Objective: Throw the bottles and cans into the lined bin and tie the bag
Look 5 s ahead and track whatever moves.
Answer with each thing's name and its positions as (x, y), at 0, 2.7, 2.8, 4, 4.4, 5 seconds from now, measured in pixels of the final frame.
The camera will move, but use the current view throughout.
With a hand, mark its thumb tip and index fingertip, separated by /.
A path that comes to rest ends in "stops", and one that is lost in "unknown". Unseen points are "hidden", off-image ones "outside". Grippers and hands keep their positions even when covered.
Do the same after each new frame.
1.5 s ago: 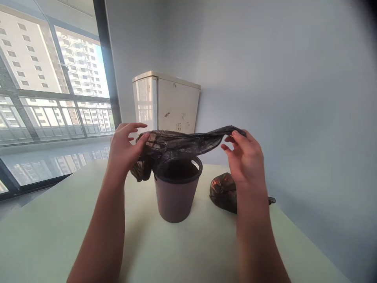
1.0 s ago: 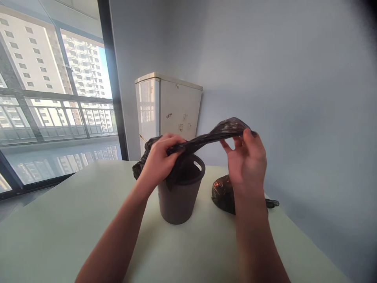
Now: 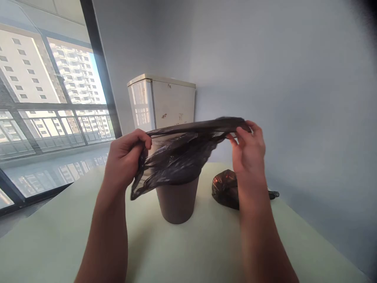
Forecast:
black plastic bin liner: (180, 155) (169, 169) (167, 171) (176, 183) (175, 181) (174, 179)
left hand: (147, 144)/(149, 150) (144, 180)/(151, 179) (141, 179)/(152, 174) unknown
right hand: (237, 129)/(246, 123) (184, 149)/(191, 165) (192, 156)/(193, 165) (209, 167)/(205, 175) unknown

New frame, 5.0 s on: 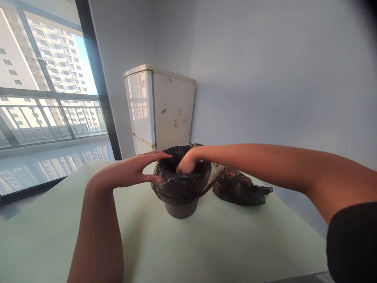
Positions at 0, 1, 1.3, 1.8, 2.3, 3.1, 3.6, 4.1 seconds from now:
black plastic bin liner: (181, 175) (189, 173) (188, 173) (194, 152) (224, 147) (234, 150) stops
small mauve waste bin: (181, 189) (186, 186) (186, 187) (193, 166) (222, 158) (227, 162) stops
black bag of bottles and cans: (237, 188) (237, 188) (237, 188) (237, 188) (237, 188) (237, 188) (222, 189) (183, 186)
left hand: (162, 179)/(170, 158) (165, 176)/(173, 158) (160, 177)/(166, 155) (160, 177)/(165, 156) (163, 178)/(169, 159) (174, 182)/(179, 165) (193, 203)/(195, 203) (179, 191)/(177, 183)
right hand: (170, 161)/(170, 159) (208, 141)/(207, 147) (214, 177)/(204, 172) (211, 153)/(205, 150) (235, 149)/(229, 146) (265, 179)/(261, 179) (237, 194)/(237, 193) (193, 189)/(194, 193)

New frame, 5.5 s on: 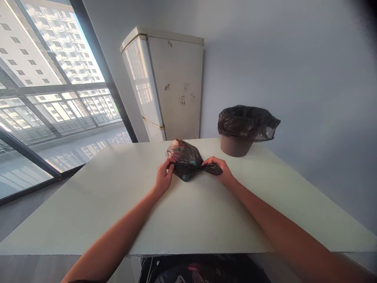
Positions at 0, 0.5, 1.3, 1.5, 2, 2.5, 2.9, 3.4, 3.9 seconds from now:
black bag of bottles and cans: (187, 160) (188, 159) (189, 161) (190, 159) (195, 162) stops
clear bottle with teal cap: hidden hidden hidden hidden hidden hidden (190, 162) (190, 162) (188, 174)
left hand: (173, 166)/(176, 165) (190, 180)/(189, 176) (170, 161)/(172, 166) (164, 158)/(166, 164) (182, 171)/(183, 163) (183, 170)/(184, 172) (169, 161)/(171, 163) (170, 163)/(172, 159) (179, 172)/(184, 171)
right hand: (205, 168)/(209, 169) (203, 171)/(206, 172) (209, 163)/(208, 164) (215, 155)/(219, 162) (216, 163)/(214, 159) (209, 172)/(202, 170) (219, 155)/(217, 156) (215, 161)/(214, 156) (193, 181)/(185, 178)

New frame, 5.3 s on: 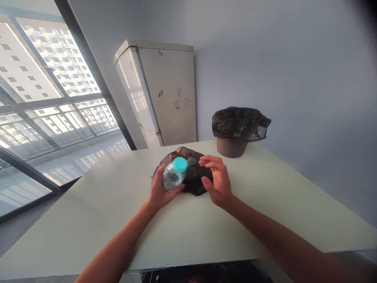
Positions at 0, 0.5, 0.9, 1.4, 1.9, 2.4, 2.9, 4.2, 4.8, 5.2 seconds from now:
clear bottle with teal cap: (174, 174) (132, 161) (132, 160) (132, 160) (131, 159) (131, 158) (131, 158) (127, 159) stops
left hand: (181, 184)/(168, 165) (137, 160)/(128, 159) (136, 162)/(128, 160) (134, 162)/(128, 161) (136, 162)/(128, 160) (137, 162)/(127, 160) (138, 164)/(126, 160) (177, 182)/(181, 180) (170, 183)/(176, 175) (170, 186)/(175, 181)
right hand: (202, 179)/(203, 170) (191, 186)/(194, 190) (192, 185)/(192, 188) (192, 186)/(191, 190) (193, 185)/(188, 184) (194, 184)/(190, 184) (197, 180)/(190, 176) (194, 181)/(186, 180) (193, 183)/(187, 172) (188, 186)/(178, 178)

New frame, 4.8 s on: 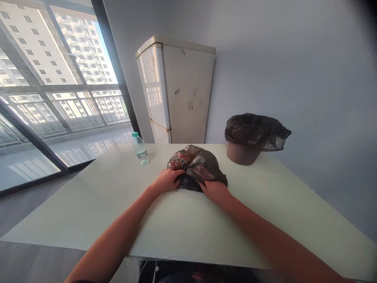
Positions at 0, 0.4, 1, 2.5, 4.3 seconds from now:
clear bottle with teal cap: hidden hidden hidden (193, 179) (130, 165)
left hand: (178, 180)/(184, 173) (178, 182)/(182, 178) (187, 181)/(190, 181) (189, 180)/(190, 163) (137, 160)/(119, 155)
right hand: (200, 182)/(196, 171) (195, 185)/(186, 175) (197, 187)/(186, 182) (203, 198)/(197, 200) (205, 182)/(200, 179)

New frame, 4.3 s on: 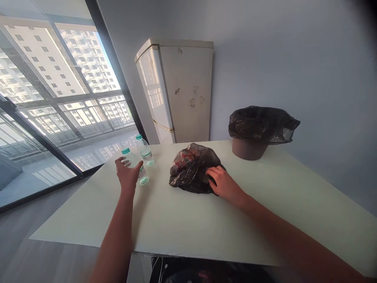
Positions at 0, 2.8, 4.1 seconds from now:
black bag of bottles and cans: (194, 168) (216, 192) (217, 211)
orange soda can: hidden (267, 166) (154, 159)
left hand: (142, 162)/(126, 158) (190, 180)/(190, 166) (194, 183)/(198, 175)
right hand: (211, 179)/(205, 177) (274, 164)/(250, 147) (159, 163)/(160, 153)

